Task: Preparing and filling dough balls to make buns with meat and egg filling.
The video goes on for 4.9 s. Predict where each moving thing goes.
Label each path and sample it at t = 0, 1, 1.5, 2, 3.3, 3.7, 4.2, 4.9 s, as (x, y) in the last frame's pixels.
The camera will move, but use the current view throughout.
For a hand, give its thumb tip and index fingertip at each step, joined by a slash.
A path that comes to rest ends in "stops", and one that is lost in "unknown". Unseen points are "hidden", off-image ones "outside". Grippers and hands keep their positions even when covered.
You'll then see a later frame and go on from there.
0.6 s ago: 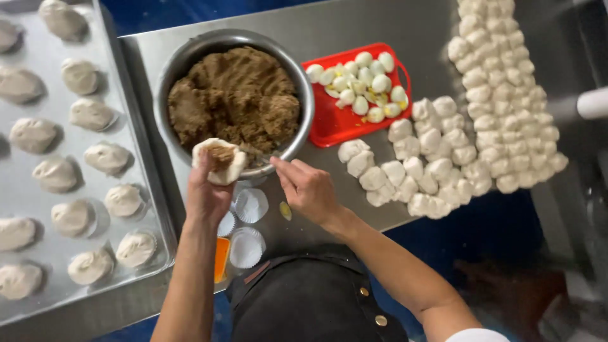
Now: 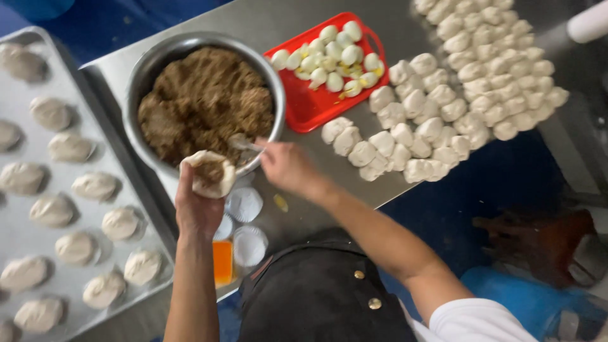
dough wrapper with meat filling: (209, 174) (240, 203) (265, 184) (266, 190) (253, 185) (263, 195) (279, 193) (261, 175)
metal spoon: (246, 144) (264, 130) stops
boiled egg wedge: (281, 202) (283, 192) (275, 187) (266, 192) (254, 191) (255, 197) (271, 195) (259, 181)
left hand: (189, 166)/(203, 157) (235, 197)/(238, 188) (263, 182)/(268, 168) (273, 191)/(271, 168) (267, 194)/(252, 160) (272, 198)/(267, 169) (287, 200)/(290, 175) (225, 186)/(250, 155)
right hand: (263, 155)/(257, 143) (276, 198)/(279, 186) (283, 196)/(278, 181) (288, 193)/(280, 179) (281, 194)/(282, 177) (287, 195)/(287, 183) (292, 200)/(284, 177) (274, 183)/(276, 170)

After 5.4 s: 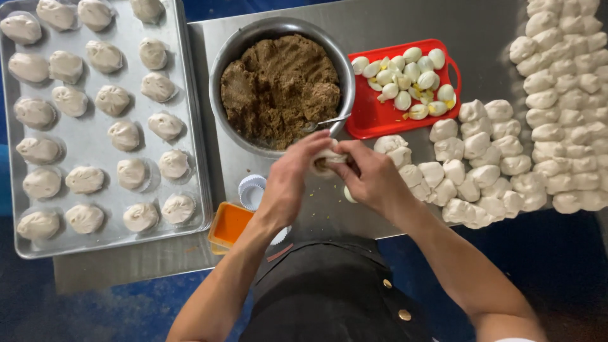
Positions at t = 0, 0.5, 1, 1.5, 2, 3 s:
dough wrapper with meat filling: (328, 159) (315, 174) (310, 158) (309, 174) (271, 189) (297, 176)
left hand: (304, 153)/(326, 143) (282, 164)/(321, 155) (273, 137)/(306, 135) (286, 150)/(319, 155) (237, 170)/(284, 167) (260, 160)/(286, 165)
right hand: (333, 167)/(337, 150) (328, 177)/(332, 157) (332, 163)/(336, 153) (321, 179)/(322, 168) (286, 198)/(286, 180) (298, 182)/(290, 165)

